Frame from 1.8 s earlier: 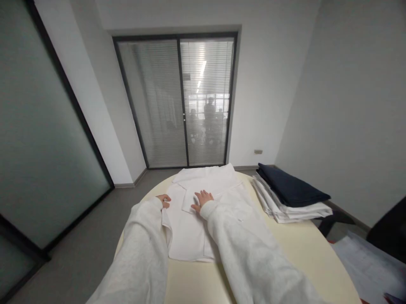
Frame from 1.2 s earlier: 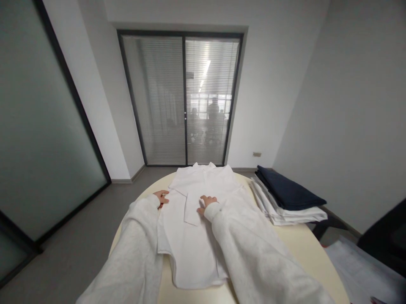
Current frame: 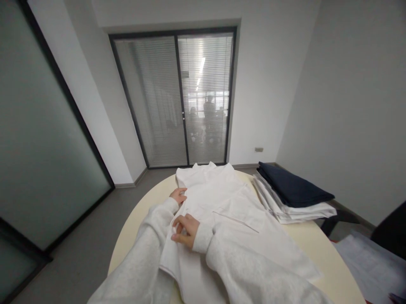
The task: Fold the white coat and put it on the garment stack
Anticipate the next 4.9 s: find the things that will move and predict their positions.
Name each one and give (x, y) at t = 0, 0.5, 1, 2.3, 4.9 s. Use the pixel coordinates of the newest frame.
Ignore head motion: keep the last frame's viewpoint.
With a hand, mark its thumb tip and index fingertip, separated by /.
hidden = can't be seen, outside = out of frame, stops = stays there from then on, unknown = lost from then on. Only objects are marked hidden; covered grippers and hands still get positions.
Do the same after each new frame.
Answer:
white coat: (217, 221) (227, 217) (223, 222) (221, 216) (204, 231)
left hand: (188, 199)/(187, 190) (206, 202)/(205, 194) (217, 216)/(218, 209) (196, 209)/(195, 200) unknown
right hand: (172, 241)/(172, 228) (191, 251)/(196, 249) (223, 236)/(225, 243) unknown

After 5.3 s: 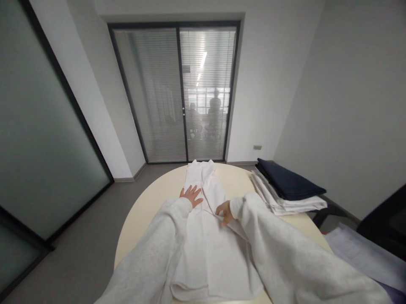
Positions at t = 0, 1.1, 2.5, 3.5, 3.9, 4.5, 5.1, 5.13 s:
white coat: (207, 220) (210, 223) (215, 214) (214, 212) (213, 211) (214, 210) (209, 206) (210, 206)

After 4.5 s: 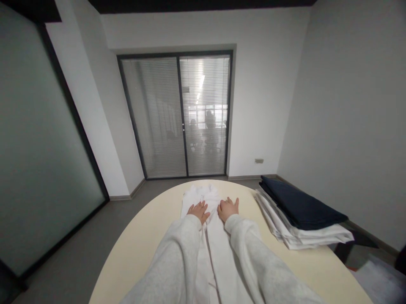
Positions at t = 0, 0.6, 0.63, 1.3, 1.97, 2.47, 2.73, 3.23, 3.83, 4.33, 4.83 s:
white coat: (214, 241) (209, 235) (209, 235) (208, 236) (207, 238) (208, 238) (210, 235) (212, 231) (211, 233) (213, 232) (208, 231)
left hand: (209, 214)/(207, 205) (203, 208)/(198, 201) (202, 208)/(197, 201) (199, 208)/(197, 206) (197, 219)/(198, 210) (201, 211)/(204, 202) (206, 210)/(211, 208) (210, 202)/(206, 202) (209, 199)/(210, 195) (208, 198)/(208, 192) (206, 207)/(203, 200)
right hand: (219, 205)/(219, 203) (203, 209)/(203, 199) (203, 209)/(203, 199) (205, 214)/(204, 206) (208, 223)/(209, 215) (209, 214)/(209, 203) (216, 210)/(215, 210) (216, 212)/(215, 209) (211, 215)/(210, 204) stops

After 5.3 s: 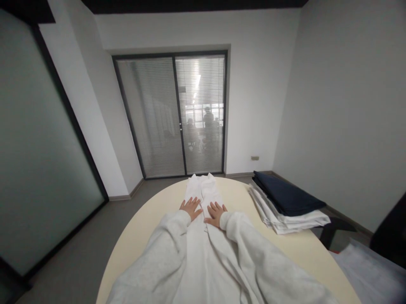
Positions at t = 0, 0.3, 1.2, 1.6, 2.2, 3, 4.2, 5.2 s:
white coat: (204, 232) (207, 239) (208, 228) (208, 229) (208, 228) (208, 229) (212, 227) (205, 230)
right hand: (204, 219)/(208, 206) (206, 226)/(208, 209) (221, 232)/(218, 226) (220, 237)/(209, 229) (227, 277)/(224, 249) (232, 263)/(221, 242) (218, 253)/(225, 250) (212, 248)/(213, 250)

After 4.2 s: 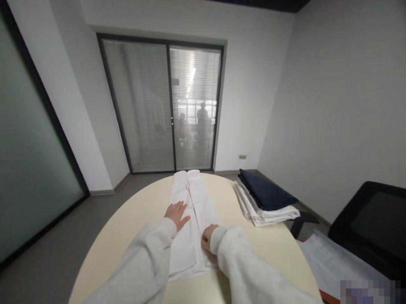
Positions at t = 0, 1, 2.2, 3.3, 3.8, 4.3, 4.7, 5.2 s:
white coat: (195, 221) (188, 224) (195, 237) (195, 236) (191, 228) stops
left hand: (187, 218)/(184, 206) (183, 211)/(186, 212) (193, 239)/(196, 237) (191, 233)/(194, 216) (175, 201)/(174, 196) (174, 198)/(172, 199) (176, 200)/(176, 199) (178, 199)/(177, 193)
right hand: (199, 246)/(206, 243) (193, 242)/(194, 243) (196, 231)/(191, 228) (195, 224)/(190, 210) (204, 204)/(203, 196) (206, 199)/(207, 199) (202, 199)/(201, 194) (207, 197)/(202, 192)

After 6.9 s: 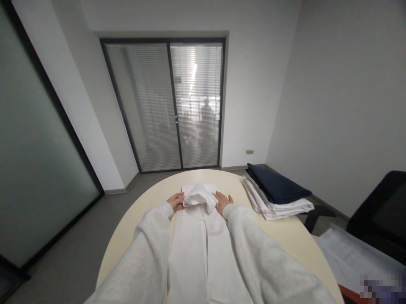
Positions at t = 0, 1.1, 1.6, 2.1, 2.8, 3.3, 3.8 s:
white coat: (203, 235) (204, 239) (205, 240) (204, 226) (204, 233) (205, 228) (205, 212)
left hand: (186, 196)/(185, 194) (178, 197)/(176, 211) (181, 204)/(186, 210) (187, 202)/(182, 191) (179, 210)/(186, 209) (187, 211)/(190, 217) (191, 206)/(192, 196)
right hand: (217, 207)/(213, 195) (215, 210)/(210, 207) (219, 213)/(212, 210) (213, 198)/(211, 195) (224, 215)/(217, 211) (217, 213)/(214, 210) (217, 206)/(217, 193)

